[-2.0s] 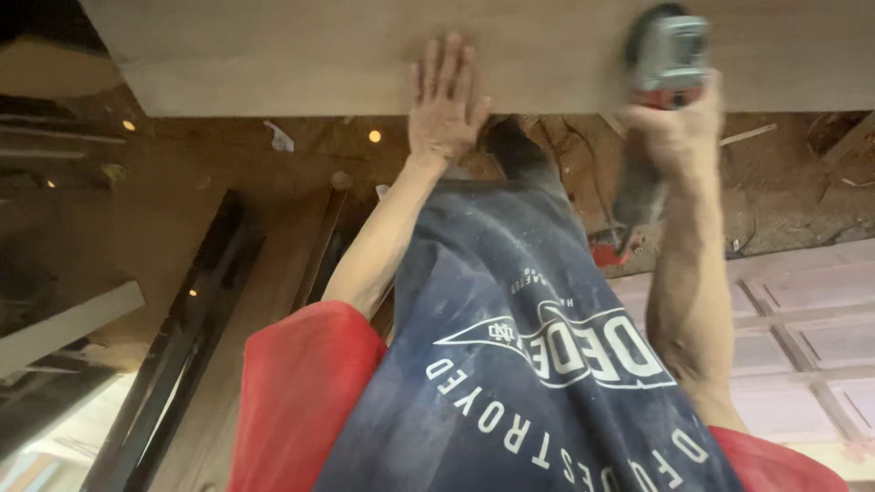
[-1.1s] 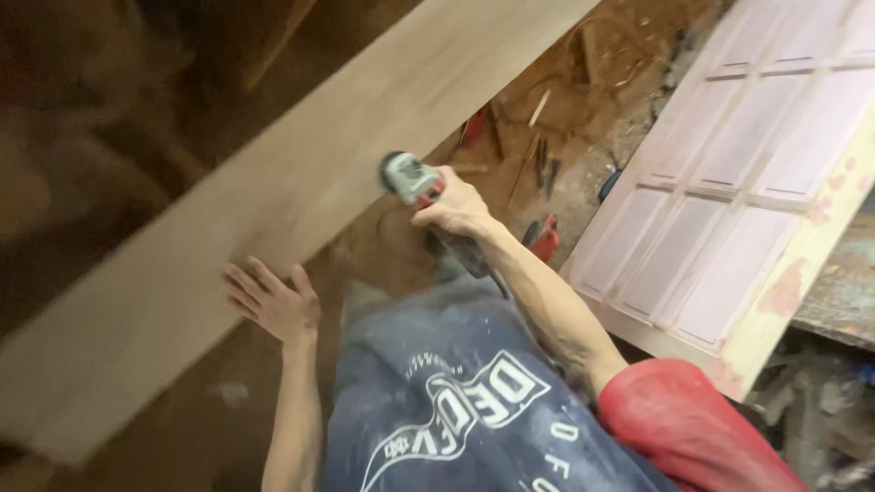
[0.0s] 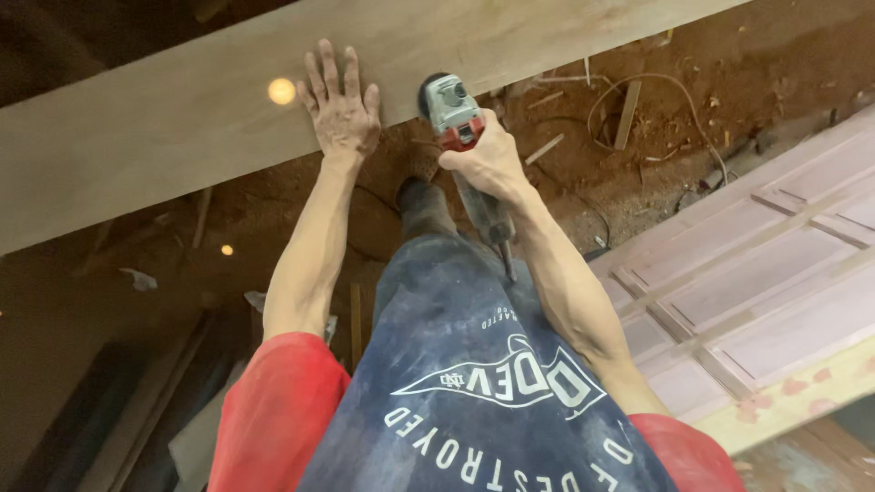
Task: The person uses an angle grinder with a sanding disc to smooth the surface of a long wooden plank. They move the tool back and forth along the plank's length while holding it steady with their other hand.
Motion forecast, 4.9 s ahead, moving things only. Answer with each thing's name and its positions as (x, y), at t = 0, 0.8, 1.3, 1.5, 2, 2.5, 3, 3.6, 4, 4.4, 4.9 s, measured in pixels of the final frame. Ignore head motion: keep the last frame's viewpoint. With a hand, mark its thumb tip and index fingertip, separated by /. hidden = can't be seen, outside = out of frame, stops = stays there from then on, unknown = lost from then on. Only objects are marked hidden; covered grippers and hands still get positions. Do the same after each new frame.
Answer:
grey and red angle grinder: (462, 134) (450, 133) (467, 98) (551, 73) (552, 83) (538, 36) (480, 48) (647, 130) (636, 150) (649, 140) (671, 66)
left hand: (373, 90)/(347, 50) (359, 80)/(329, 40) (375, 85)/(341, 36) (380, 70)/(340, 19) (424, 94)/(376, 45) (421, 103)/(368, 57) (425, 110)/(370, 64) (445, 112)/(405, 64) (474, 92)/(470, 28) (489, 105)/(501, 46) (510, 114)/(525, 72)
right hand: (447, 157)/(473, 116) (441, 156)/(459, 102) (458, 122)/(482, 64) (529, 98)/(559, 51) (536, 95)/(562, 60) (513, 59)/(544, 14) (459, 77)/(492, 31) (705, 117)/(649, 100) (656, 159)/(617, 133) (658, 144)/(637, 114) (674, 75)/(659, 42)

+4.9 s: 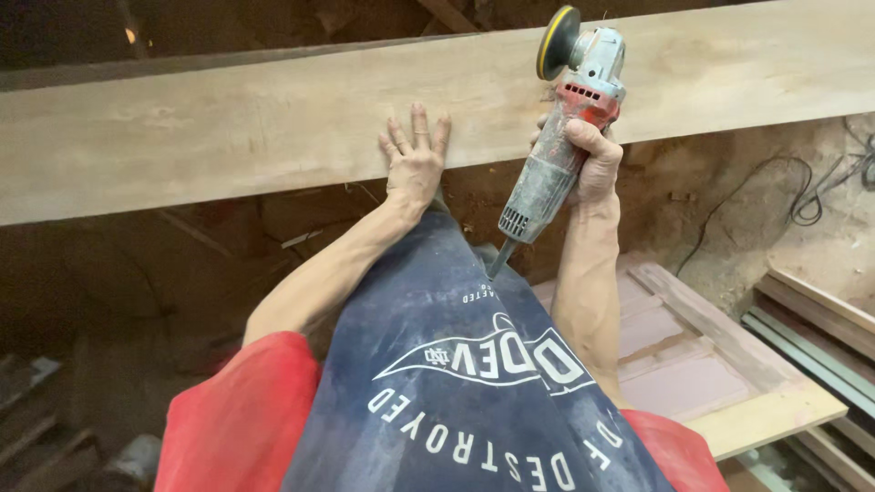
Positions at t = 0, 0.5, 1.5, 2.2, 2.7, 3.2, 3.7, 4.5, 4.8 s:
grey and red angle grinder: (571, 120) (617, 88) (522, 69) (491, 81) (487, 95) (494, 132) (567, 148) (610, 219) (641, 220)
long wooden plank: (437, 104) (569, 96) (436, 150) (382, 167) (400, 175) (411, 187) (599, 225) (354, 147) (354, 147)
left hand: (424, 151)/(442, 115) (390, 136)/(425, 102) (405, 63)/(368, 74) (286, 163)/(229, 200) (288, 163)/(273, 208) (265, 160)/(255, 211) (313, 161)/(311, 169) (560, 284)/(558, 245) (595, 289)/(595, 232)
right hand: (575, 125)/(562, 101) (618, 92)/(593, 73) (514, 62)/(514, 61) (483, 74)/(483, 74) (476, 98)/(475, 89) (477, 127)/(480, 115) (549, 167)/(563, 154) (656, 219)/(635, 187) (668, 224)/(644, 202)

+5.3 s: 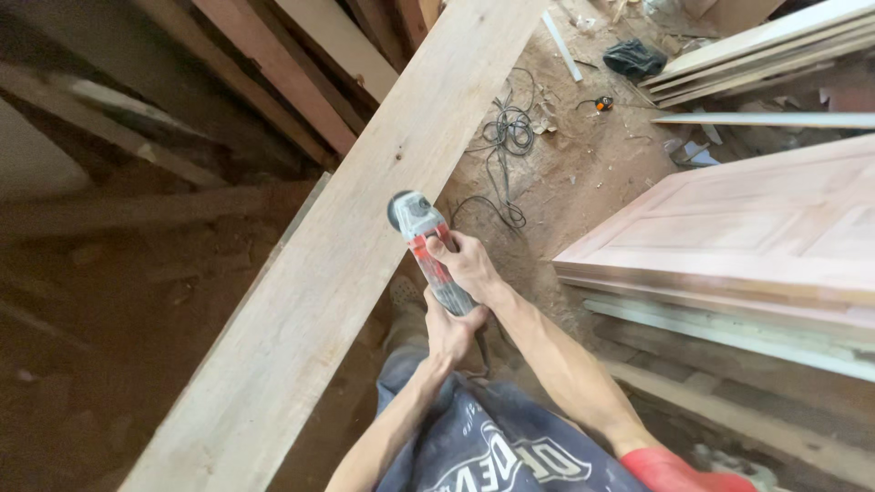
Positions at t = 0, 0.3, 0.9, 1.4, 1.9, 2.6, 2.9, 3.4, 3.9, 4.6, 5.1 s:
grey and red angle grinder: (433, 251) (397, 247) (387, 223) (438, 140) (424, 188) (457, 156) (430, 258) (465, 218) (462, 176) (411, 198) (356, 281)
left hand: (481, 303)/(441, 274) (467, 298)/(424, 280) (307, 287)/(276, 289) (280, 317)/(259, 321) (282, 320)/(263, 322) (283, 316)/(264, 319) (282, 314)/(263, 318) (283, 310)/(267, 316) (282, 290)/(272, 300) (281, 303)/(263, 303) (273, 334)/(241, 333)
right hand: (423, 238)/(431, 238) (387, 269)/(407, 233) (388, 250)/(391, 210) (427, 158)/(428, 133) (417, 210)/(424, 171) (444, 180)/(450, 147) (434, 280)/(429, 229) (454, 241)/(465, 198) (446, 195)/(450, 163) (403, 222)/(404, 189) (356, 307)/(354, 251)

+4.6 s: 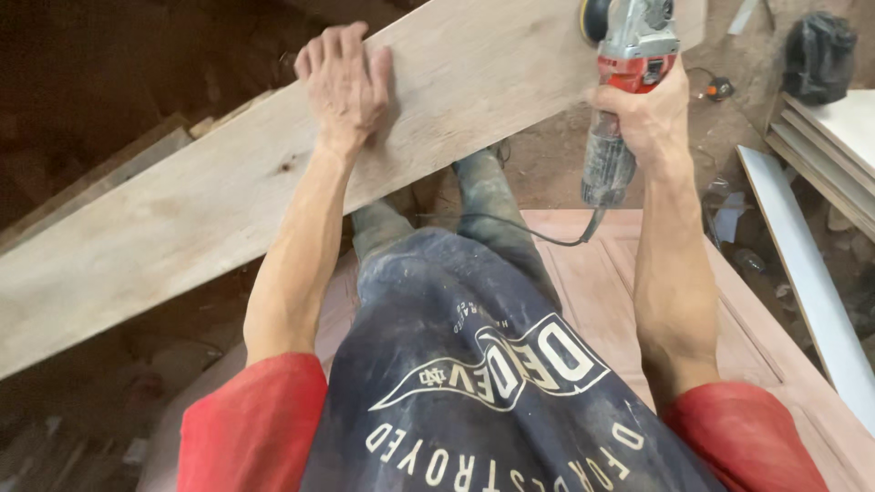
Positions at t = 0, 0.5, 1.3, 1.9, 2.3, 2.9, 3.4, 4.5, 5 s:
grey and red angle grinder: (629, 79) (483, 113) (589, 88) (582, 135) (707, 150) (746, 210) (621, 87) (785, 54) (498, 106)
left hand: (382, 57)/(360, 36) (345, 82)/(311, 48) (361, 64)/(324, 30) (418, 83)/(381, 26) (422, 82)/(373, 22) (439, 100)/(395, 38) (430, 97)/(389, 49) (411, 82)/(366, 47) (403, 112)/(373, 82)
right hand: (593, 98)/(629, 59) (464, 143)/(507, 76) (568, 124)/(611, 69) (556, 160)/(589, 114) (674, 152)/(691, 128) (710, 214)/(746, 174) (587, 111)/(619, 65) (742, 67)/(763, 48) (479, 133)/(512, 84)

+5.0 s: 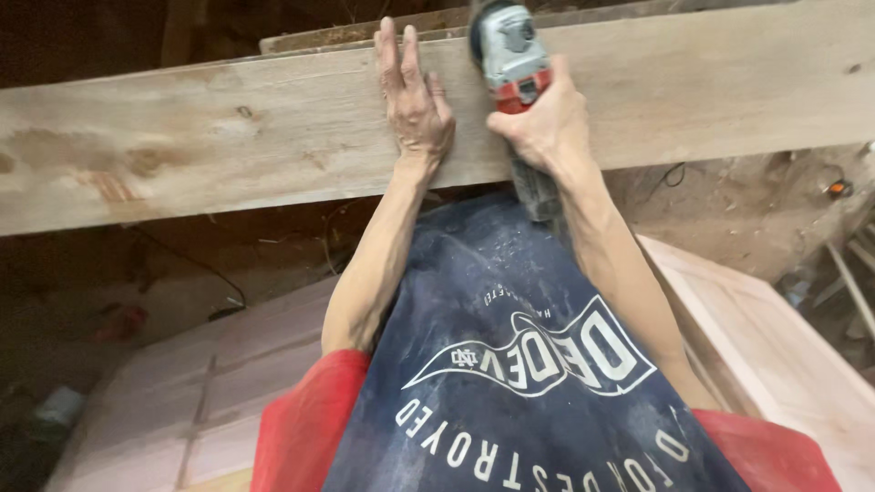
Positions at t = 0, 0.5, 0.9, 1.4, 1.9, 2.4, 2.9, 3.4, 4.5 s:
grey and red angle grinder: (521, 93) (612, 99) (505, 136) (610, 170) (627, 208) (642, 167) (619, 120) (540, 194) (566, 149)
left hand: (423, 75)/(399, 35) (402, 43)/outside (421, 50)/outside (427, 66)/(397, 6) (443, 84)/(419, 16) (444, 75)/(423, 5) (438, 68)/(423, 2) (442, 66)/(428, 1) (466, 79)/(443, 24)
right hand: (496, 116)/(539, 73) (574, 114)/(630, 74) (486, 160)/(529, 115) (582, 180)/(606, 165) (602, 208)/(637, 187) (613, 177)/(655, 151) (590, 139)/(648, 104) (520, 201)/(560, 174) (547, 172)/(587, 132)

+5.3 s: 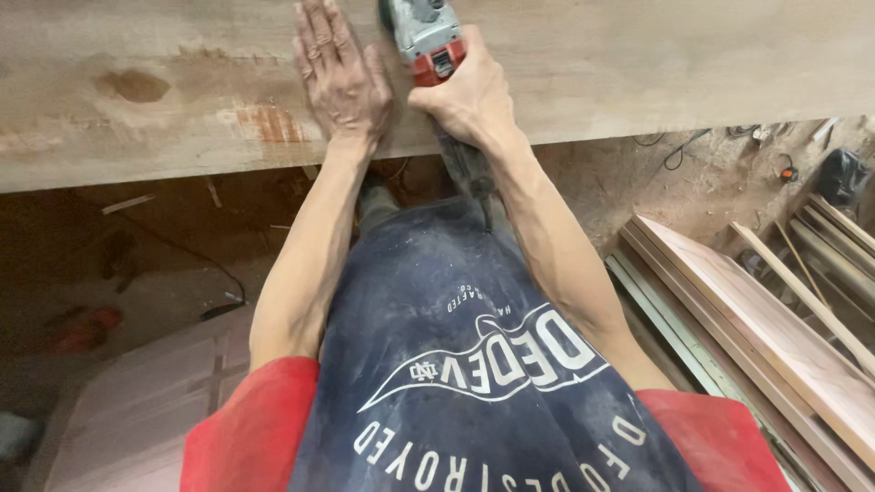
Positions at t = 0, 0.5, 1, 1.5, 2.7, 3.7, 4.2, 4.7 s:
grey and red angle grinder: (439, 66) (593, 63) (391, 44) (664, 66) (583, 87) (507, 121) (490, 120) (492, 127)
left hand: (364, 42)/outside (342, 44)/outside (338, 42)/outside (338, 43)/outside (368, 41)/outside (357, 42)/outside (368, 44)/outside (368, 34)/outside
right hand: (422, 96)/(457, 46) (560, 69)/(577, 46) (383, 83)/(418, 15) (633, 72)/(651, 56) (552, 91)/(585, 73) (489, 145)/(524, 110) (472, 138)/(502, 98) (461, 146)/(489, 105)

